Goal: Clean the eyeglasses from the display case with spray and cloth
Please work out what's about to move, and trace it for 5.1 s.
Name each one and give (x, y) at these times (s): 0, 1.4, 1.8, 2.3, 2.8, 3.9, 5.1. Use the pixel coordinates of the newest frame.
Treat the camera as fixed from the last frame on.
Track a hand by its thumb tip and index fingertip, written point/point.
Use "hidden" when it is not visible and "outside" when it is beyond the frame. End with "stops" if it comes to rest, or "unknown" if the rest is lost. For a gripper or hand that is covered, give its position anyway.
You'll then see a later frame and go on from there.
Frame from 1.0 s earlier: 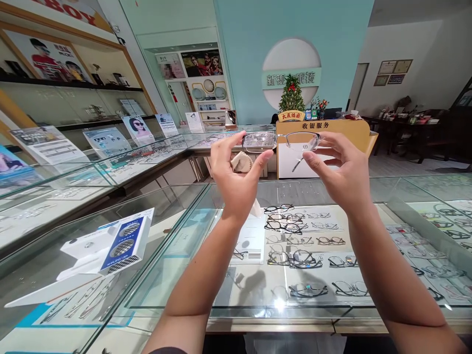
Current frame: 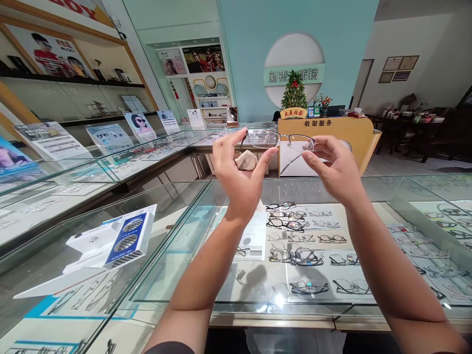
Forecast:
thin dark-rimmed eyeglasses with tag: (282, 139) (283, 141) (282, 139) (283, 136) (279, 139) (280, 140) (284, 151)
beige cleaning cloth: (247, 162) (250, 160) (251, 161) (252, 161) (250, 162) (249, 163) (263, 168)
left hand: (275, 150)/(248, 132) (277, 151)/(257, 139) (278, 152)/(256, 137) (275, 150)/(254, 133) (273, 152)/(247, 134) (274, 152)/(247, 133) (288, 167)/(274, 139)
right hand: (301, 155)/(306, 144) (305, 153)/(310, 137) (306, 153)/(310, 134) (305, 152)/(314, 122) (302, 156)/(311, 128) (322, 139)/(316, 136) (307, 156)/(305, 155)

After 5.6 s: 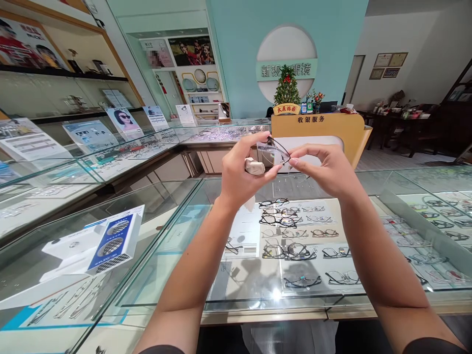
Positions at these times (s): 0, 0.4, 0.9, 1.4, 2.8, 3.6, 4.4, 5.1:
thin dark-rimmed eyeglasses with tag: (277, 152) (283, 161) (282, 151) (280, 157) (291, 246) (301, 234) (373, 274) (296, 201)
beige cleaning cloth: (254, 169) (251, 182) (263, 168) (254, 186) (269, 251) (258, 258) (279, 271) (263, 273)
left hand: (281, 167)/(270, 136) (284, 168)/(261, 126) (289, 160)/(282, 167) (284, 165)/(275, 171) (285, 254)/(286, 247) (301, 240)/(291, 240) (283, 271)/(293, 254) (290, 207)/(290, 204)
right hand: (288, 161)/(290, 166) (288, 164)/(289, 170) (283, 156)/(287, 160) (290, 157)/(293, 164) (303, 151)/(310, 167) (302, 240)/(305, 250) (381, 279)/(383, 296) (300, 200)/(305, 210)

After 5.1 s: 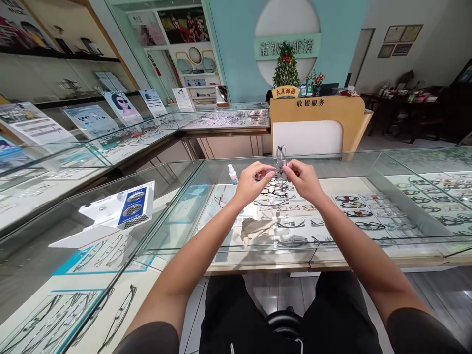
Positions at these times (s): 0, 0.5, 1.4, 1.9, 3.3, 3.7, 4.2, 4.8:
thin dark-rimmed eyeglasses with tag: (280, 169) (272, 170) (267, 172) (269, 172) (272, 173) (285, 165) (283, 164) (273, 169)
small white spray bottle: (233, 175) (233, 175) (233, 175) (233, 175) (233, 175) (235, 173) (236, 171) (255, 172)
left hand: (275, 174)/(276, 173) (270, 174)/(269, 177) (267, 170)/(265, 176) (268, 171)/(266, 176) (263, 171)/(265, 171) (241, 168)/(239, 167) (239, 171)/(237, 169) (258, 169)/(261, 169)
right hand: (282, 168)/(288, 178) (271, 173)/(274, 180) (286, 167)/(288, 155) (271, 181)/(267, 171) (270, 179)/(269, 175) (279, 170)/(278, 167) (278, 170)/(276, 168) (271, 174)/(269, 178)

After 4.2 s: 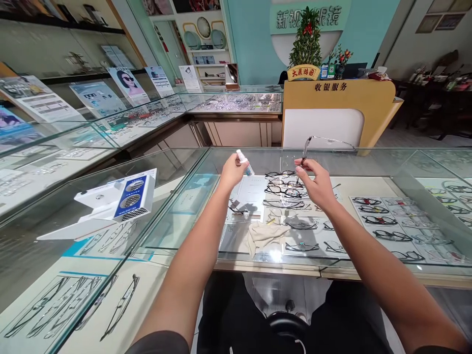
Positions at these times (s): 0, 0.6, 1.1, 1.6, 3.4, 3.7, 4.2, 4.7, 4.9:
thin dark-rimmed eyeglasses with tag: (303, 160) (292, 165) (285, 171) (284, 172) (300, 163) (301, 163) (302, 162) (305, 158) (304, 158)
small white spray bottle: (245, 163) (269, 168) (267, 173) (268, 174) (241, 157) (239, 164) (241, 165) stops
left hand: (248, 163)/(246, 161) (272, 165)/(275, 164) (262, 152)/(269, 176) (271, 159)/(274, 176) (248, 161)/(246, 159) (244, 170)/(242, 166) (246, 169)/(232, 157) (282, 238)/(275, 227) (279, 233)/(275, 230)
right hand: (298, 167)/(294, 164) (290, 173)/(286, 176) (286, 177)/(279, 182) (285, 179)/(276, 185) (301, 164)/(290, 167) (302, 163)/(292, 166) (304, 162)/(294, 164) stops

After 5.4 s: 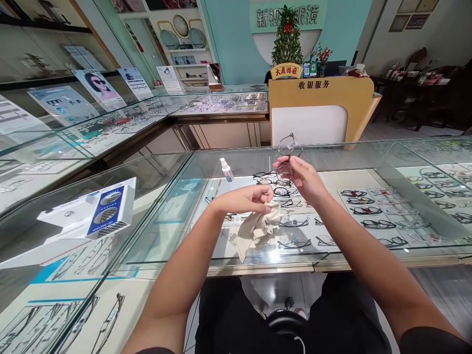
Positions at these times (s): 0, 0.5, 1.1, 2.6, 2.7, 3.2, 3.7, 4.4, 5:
thin dark-rimmed eyeglasses with tag: (288, 157) (289, 156) (283, 161) (276, 164) (276, 164) (280, 165) (282, 163) (276, 171) (269, 178)
beige cleaning cloth: (256, 227) (268, 205) (274, 203) (274, 200) (274, 199) (274, 199) (271, 196) (259, 196) (257, 187)
left hand: (274, 213)/(265, 204) (270, 176)/(267, 183) (274, 176)/(276, 180) (282, 180)/(280, 186) (280, 176)/(278, 185) (283, 180)/(282, 178) (267, 167)/(272, 182) (266, 165)/(264, 181) (247, 152)/(257, 163)
right hand: (289, 158)/(280, 161) (290, 157)/(281, 162) (285, 162)/(274, 166) (277, 168)/(268, 169) (276, 170)/(266, 168) (281, 166)/(270, 169) (285, 164)/(274, 167) (279, 172)/(269, 179) (272, 178)/(264, 188)

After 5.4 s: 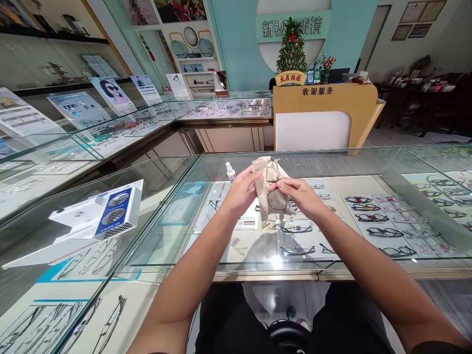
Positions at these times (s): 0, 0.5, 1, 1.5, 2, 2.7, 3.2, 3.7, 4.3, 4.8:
thin dark-rimmed eyeglasses with tag: (275, 184) (274, 184) (276, 184) (273, 187) (277, 184) (276, 187) (277, 182) (287, 173) (307, 157) (304, 161)
beige cleaning cloth: (270, 188) (268, 188) (269, 188) (270, 185) (273, 188) (272, 194) (271, 193) (265, 185) (300, 231) (310, 237)
left hand: (265, 168)/(270, 168) (267, 168)/(268, 176) (270, 169)/(272, 177) (276, 175)/(271, 182) (272, 176)/(272, 177) (275, 184)/(272, 178) (274, 177)/(271, 176) (245, 158)/(256, 165) (309, 222)/(311, 218) (316, 238)/(320, 233)
right hand: (276, 183)/(267, 191) (276, 184)/(268, 194) (278, 180)/(272, 190) (270, 190)/(265, 201) (278, 181)/(274, 195) (275, 185)/(270, 199) (277, 183)/(271, 198) (288, 174)/(279, 186) (313, 152)/(305, 163) (309, 159)/(302, 169)

